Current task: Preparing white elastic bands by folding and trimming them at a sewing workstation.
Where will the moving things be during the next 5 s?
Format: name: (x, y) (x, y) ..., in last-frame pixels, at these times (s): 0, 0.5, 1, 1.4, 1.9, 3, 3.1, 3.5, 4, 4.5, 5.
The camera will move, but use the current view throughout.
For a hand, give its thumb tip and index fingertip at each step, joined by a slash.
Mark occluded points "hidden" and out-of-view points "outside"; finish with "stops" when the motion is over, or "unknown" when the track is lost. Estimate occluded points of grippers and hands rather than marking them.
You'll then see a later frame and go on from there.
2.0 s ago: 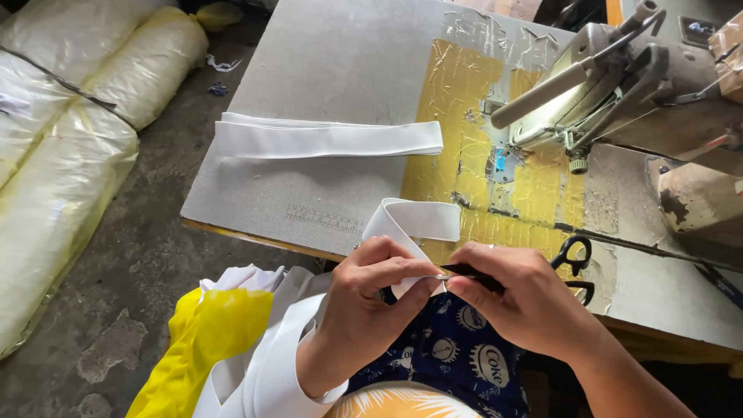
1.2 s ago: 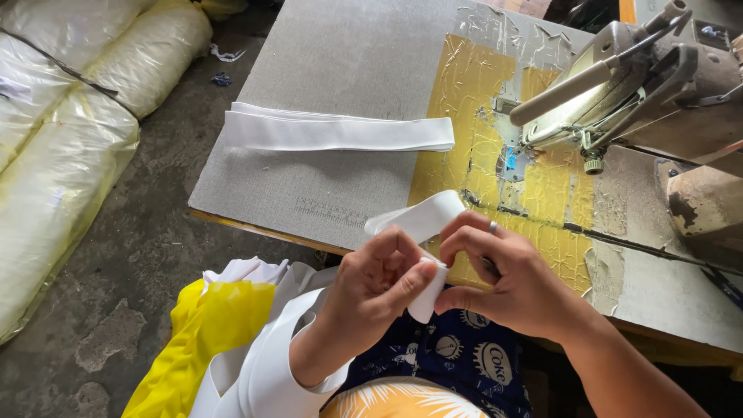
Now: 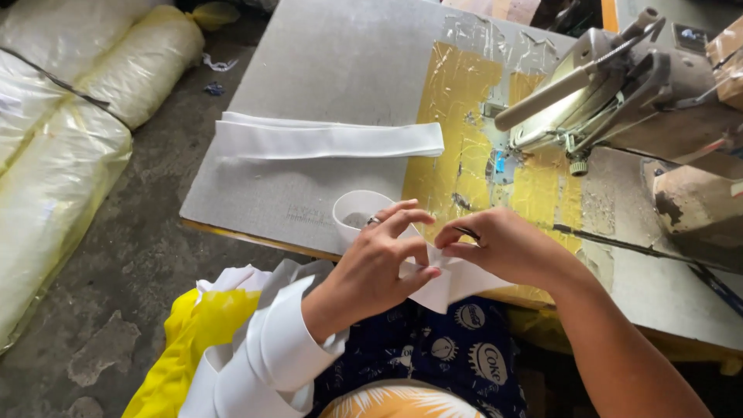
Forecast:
black-handled scissors: (471, 235) (511, 260) (539, 264) (531, 252) (485, 256) (455, 262) (452, 270) (508, 284) (531, 263) (489, 255) (471, 259)
white elastic band loop: (418, 258) (433, 282) (433, 295) (421, 250) (419, 303) (452, 312) (427, 306) (313, 240) (341, 198) (335, 202) (338, 195)
left hand: (437, 272)/(419, 268) (447, 288)/(435, 283) (394, 291)/(386, 271) (322, 199)/(317, 189) (425, 259)/(428, 261) (462, 288)/(462, 275) (410, 268)/(413, 254) (123, 177)/(116, 174) (437, 260)/(441, 248) (429, 259)/(428, 248) (434, 263)/(433, 252)
right hand: (449, 252)/(442, 251) (461, 290)/(465, 288) (488, 285)/(485, 281) (481, 267)/(476, 267) (464, 269)/(462, 263) (428, 322)/(439, 321) (412, 334)/(411, 341) (469, 292)/(490, 306) (455, 278)/(456, 276) (459, 257)/(452, 270) (448, 262)/(436, 273)

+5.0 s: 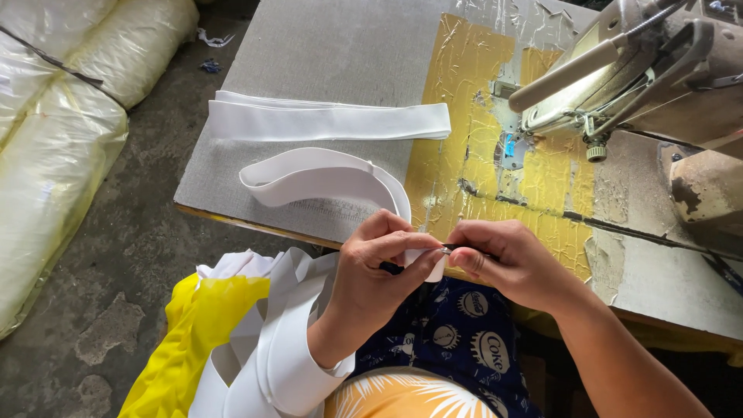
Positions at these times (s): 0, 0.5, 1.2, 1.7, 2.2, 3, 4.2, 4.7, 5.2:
black-handled scissors: (478, 251) (470, 240) (522, 182) (501, 174) (476, 255) (569, 253) (660, 258) (676, 244) (628, 235)
white elastic band loop: (339, 180) (336, 180) (360, 124) (323, 127) (333, 120) stops
white elastic band loop: hidden hidden hidden hidden hidden (503, 290) (517, 274) (454, 221) (491, 226)
left hand: (439, 255)/(439, 244) (439, 249)/(437, 238) (276, 144)/(270, 94) (279, 165)/(265, 82) (397, 59)/(375, 36) (469, 275)/(474, 270) unknown
right hand: (453, 254)/(441, 264) (463, 241)/(460, 263) (451, 109)/(462, 117) (403, 126)/(442, 92) (371, 264)/(369, 262) (518, 251)/(500, 258) (596, 225)/(597, 225) (635, 203)/(633, 208) (653, 218)/(599, 206)

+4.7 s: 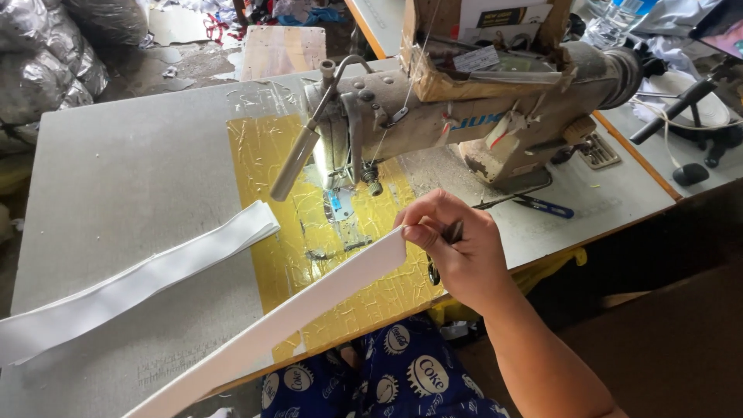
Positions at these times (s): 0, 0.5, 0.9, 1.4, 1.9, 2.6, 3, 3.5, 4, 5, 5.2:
black-handled scissors: (446, 242) (415, 252) (371, 319) (367, 336) (368, 328) (326, 280) (397, 236) (317, 287) (339, 296) (362, 275) (351, 287)
white elastic band loop: (273, 327) (289, 325) (303, 406) (298, 407) (293, 409) (177, 402) (276, 301) (297, 340) (298, 357) (249, 349) (244, 344)
right hand: (406, 224)/(404, 231) (416, 235)/(390, 237) (348, 345)/(342, 328) (325, 381)/(328, 356) (323, 369)/(336, 356) (292, 319)/(287, 307) (320, 265)/(329, 238) (297, 322)/(299, 321) (317, 341)/(313, 339) (334, 313)/(334, 312) (331, 319)/(325, 319)

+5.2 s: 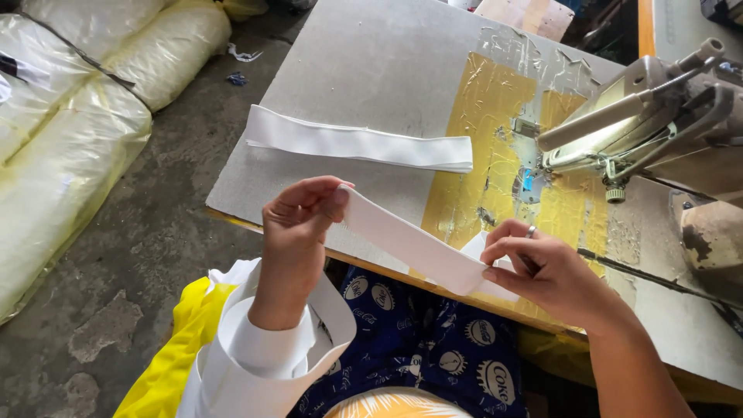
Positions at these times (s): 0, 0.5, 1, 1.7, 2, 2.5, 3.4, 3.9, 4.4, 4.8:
black-handled scissors: (528, 262) (509, 274) (531, 286) (489, 286) (521, 292) (529, 272) (502, 263) (526, 273) (499, 228) (534, 211)
white elastic band loop: (418, 244) (462, 260) (469, 250) (434, 309) (330, 250) (372, 191) (367, 183) (362, 181) (392, 217) (374, 147)
left hand: (341, 201)/(336, 185) (455, 277)/(456, 273) (469, 282)/(470, 281) (444, 303)/(444, 290) (180, 189)/(169, 182) (386, 223)/(383, 216) (447, 268)/(449, 259) (451, 267)/(453, 259) (393, 224)/(392, 191) (301, 163)/(300, 121)
right hand: (487, 275)/(483, 271) (480, 289)/(471, 283) (480, 291)/(474, 285) (434, 330)/(433, 327) (458, 313)/(455, 318) (459, 272)/(461, 282) (459, 263)/(455, 273) (468, 260)/(467, 282) (468, 223)/(481, 237) (466, 148)/(477, 145)

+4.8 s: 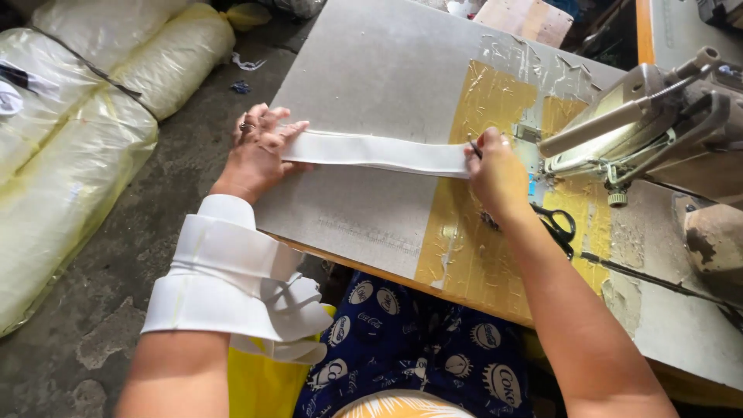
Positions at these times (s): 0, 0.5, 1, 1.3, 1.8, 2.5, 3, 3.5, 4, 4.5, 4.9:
black-handled scissors: (536, 214) (445, 235) (444, 299) (473, 291) (531, 273) (599, 319) (653, 287) (606, 275) (521, 297) (522, 308) (516, 309)
white elastic band loop: hidden hidden (333, 291) (368, 260) (419, 260) (501, 316) (479, 259) (405, 207) (424, 246) stops
left hand: (306, 169)/(304, 127) (394, 110)/(356, 59) (428, 105)/(408, 77) (438, 219)/(437, 189) (430, 281)/(429, 231) (509, 339)/(502, 336) (323, 276)/(308, 273) (245, 234)/(241, 222) (458, 302)/(461, 304) (463, 308)/(466, 305) (457, 312)/(461, 306)
right hand: (468, 153)/(479, 149) (404, 237)/(410, 212) (355, 319)/(364, 283) (440, 256)/(430, 246) (474, 268)/(477, 269) (524, 284)/(528, 286) (650, 233)/(660, 239) (613, 253)/(593, 238) (491, 306)/(474, 294) (480, 316)/(471, 310) (475, 319)/(474, 319)

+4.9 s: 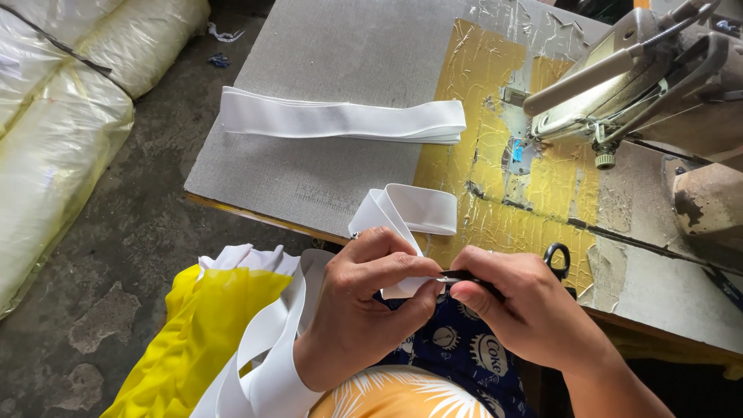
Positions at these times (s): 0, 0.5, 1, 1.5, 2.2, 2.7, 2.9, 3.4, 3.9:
black-handled scissors: (499, 278) (481, 282) (451, 263) (589, 230) (490, 226) (518, 249) (524, 253) (535, 243) (523, 258)
white elastic band loop: (401, 221) (408, 255) (329, 250) (425, 215) (430, 259) (435, 272) (431, 286) (386, 232) (444, 246)
left hand: (437, 282)/(441, 276) (416, 280)/(401, 293) (251, 169)/(270, 188) (416, 261)/(424, 247) (423, 254)/(410, 255) (445, 273)/(424, 270) (439, 285)/(431, 245) (300, 193)/(288, 190) (427, 244)/(431, 238)
right hand: (457, 289)/(457, 290) (420, 336)/(419, 279) (399, 294)/(396, 279) (492, 215)/(509, 200) (449, 240)/(439, 245) (461, 270)/(453, 267) (467, 272)/(457, 268) (479, 251)/(468, 241) (521, 225)/(503, 251)

